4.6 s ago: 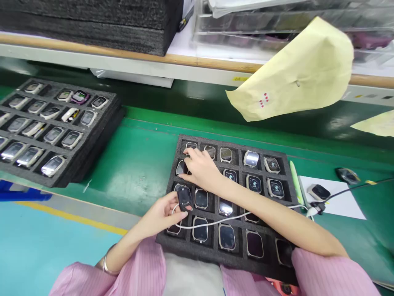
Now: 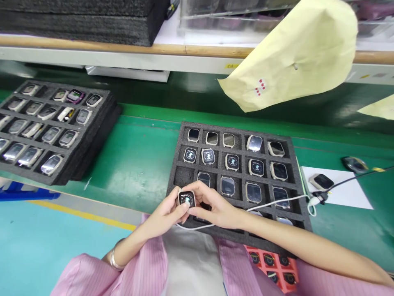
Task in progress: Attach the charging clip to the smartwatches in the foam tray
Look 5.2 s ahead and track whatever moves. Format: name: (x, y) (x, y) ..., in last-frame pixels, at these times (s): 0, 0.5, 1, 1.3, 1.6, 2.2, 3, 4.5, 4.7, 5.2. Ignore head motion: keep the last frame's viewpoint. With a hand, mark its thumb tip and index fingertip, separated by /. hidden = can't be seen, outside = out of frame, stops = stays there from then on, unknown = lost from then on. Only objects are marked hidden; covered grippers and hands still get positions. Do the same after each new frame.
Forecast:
silver smartwatch body: (187, 200) (185, 202) (182, 208) (181, 204) (183, 201) (184, 197) (185, 197) (185, 197) (186, 197) (185, 177)
left hand: (188, 203)/(185, 201) (187, 204)/(185, 203) (184, 209)/(189, 201) (183, 205)/(188, 199) (186, 203)/(188, 195) (179, 195)/(187, 201) (184, 200)/(186, 197) (186, 201)/(187, 195) (187, 204)/(190, 194) (197, 217)/(196, 220)
right hand: (188, 212)/(183, 194) (187, 214)/(182, 195) (190, 208)/(178, 197) (188, 208)/(177, 195) (187, 218)/(177, 191) (184, 211)/(179, 187) (185, 210)/(179, 189) (187, 214)/(177, 187) (188, 209)/(179, 190) (194, 183)/(192, 172)

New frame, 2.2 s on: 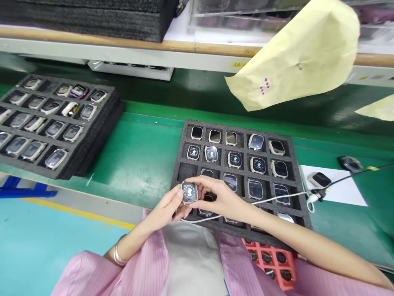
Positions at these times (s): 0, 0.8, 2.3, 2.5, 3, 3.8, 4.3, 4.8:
silver smartwatch body: (190, 192) (191, 192) (190, 193) (191, 193) (189, 174) stops
silver smartwatch body: (207, 174) (207, 174) (207, 174) (207, 174) (208, 176) (204, 198) stops
left hand: (185, 190)/(192, 197) (190, 195)/(191, 193) (192, 196)/(192, 191) (193, 199)/(195, 190) (203, 212)/(201, 215) (214, 219)/(210, 199) (206, 204)/(206, 201) (206, 203)/(202, 203)
right hand: (190, 206)/(185, 182) (191, 205)/(185, 184) (193, 208)/(183, 182) (194, 204)/(185, 185) (198, 180)/(197, 169) (206, 207)/(201, 192) (204, 213)/(198, 195) (204, 212)/(200, 193)

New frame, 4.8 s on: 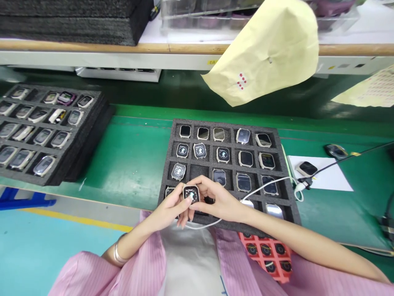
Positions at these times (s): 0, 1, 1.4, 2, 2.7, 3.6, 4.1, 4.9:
black charging clip with white cable: hidden (188, 194) (206, 195) (207, 194) hidden hidden hidden hidden
silver smartwatch body: (191, 195) (203, 175) (200, 170) stops
silver smartwatch body: (219, 177) (220, 177) (220, 178) (223, 182) (204, 197) (198, 186) (199, 187) (199, 189)
left hand: (193, 197)/(190, 197) (189, 192)/(191, 194) (205, 197)/(208, 203) (203, 192)/(207, 197) (208, 202)/(207, 197) (203, 188)/(201, 187) (201, 188)/(203, 189) (205, 190)/(202, 190)
right hand: (190, 206)/(188, 188) (199, 184)/(198, 171) (222, 187)/(221, 173) (220, 191)/(220, 177) (206, 208)/(200, 190) (201, 194)/(195, 178) (205, 190)/(194, 178) (201, 199)/(194, 179)

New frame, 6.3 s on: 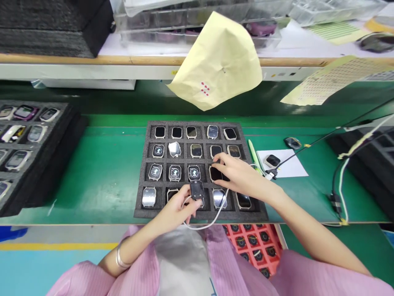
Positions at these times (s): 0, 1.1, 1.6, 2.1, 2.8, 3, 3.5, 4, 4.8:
black charging clip with white cable: (197, 192) hidden hidden hidden hidden hidden hidden hidden (207, 198)
silver smartwatch body: (216, 173) (195, 198) (192, 197) (186, 186) (188, 193) (190, 198) (190, 200) (189, 197) (221, 173)
left hand: (203, 201)/(202, 192) (200, 199)/(194, 200) (196, 198)/(189, 201) (188, 186)/(190, 194) (194, 196)/(190, 195) (194, 201)/(193, 198) (193, 204)/(194, 201) (194, 200)/(192, 195) (212, 204)/(209, 208)
right hand: (217, 180)/(213, 170) (192, 214)/(188, 191) (191, 210)/(186, 188) (188, 197)/(181, 177) (192, 201)/(182, 181) (195, 201)/(184, 189) (199, 199)/(184, 190) (193, 214)/(183, 184) (227, 176)/(220, 161)

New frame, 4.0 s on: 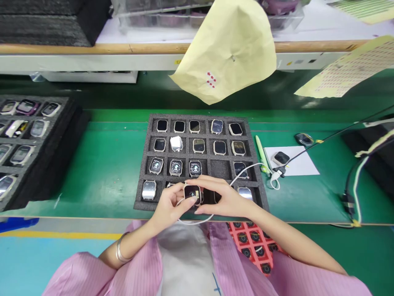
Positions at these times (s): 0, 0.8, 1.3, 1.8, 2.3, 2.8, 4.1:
black charging clip with white cable: hidden (211, 196) (220, 198) (220, 196) hidden hidden hidden
silver smartwatch body: (192, 194) (225, 170) stops
silver smartwatch body: (241, 170) (242, 172) (243, 172) (234, 192) (214, 198) (214, 199) (216, 202)
left hand: (197, 197)/(195, 192) (216, 202)/(213, 206) (228, 208)/(223, 203) (227, 220)/(224, 202) (222, 201)/(218, 200) (218, 200)/(213, 201) (220, 206)/(218, 200)
right hand: (196, 212)/(186, 181) (232, 173)/(225, 158) (244, 178)/(238, 165) (235, 201)/(235, 181) (215, 207)/(208, 188) (213, 210)/(207, 188) (216, 214)/(212, 191)

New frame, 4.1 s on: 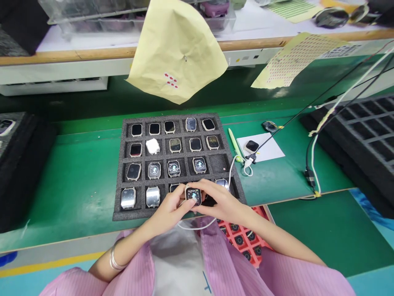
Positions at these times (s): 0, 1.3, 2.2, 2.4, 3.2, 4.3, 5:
black charging clip with white cable: hidden (191, 190) hidden hidden hidden (179, 193) hidden
silver smartwatch body: (193, 197) (215, 163) stops
silver smartwatch body: (222, 184) (223, 189) (187, 194) (188, 193) (191, 197) hidden (223, 187)
silver smartwatch body: (201, 190) (201, 190) hidden hidden hidden (199, 191) (178, 192)
left hand: (196, 200)/(196, 194) (191, 190)/(193, 187) (192, 196)/(189, 194) (193, 195)/(192, 191) (195, 200)/(191, 198) (184, 202)/(185, 197) (184, 201)/(186, 188)
right hand: (193, 208)/(186, 186) (222, 195)/(225, 183) (187, 201)/(182, 182) (190, 203)/(183, 182) (191, 208)/(185, 184) (202, 198)/(200, 185) (180, 195)/(174, 184)

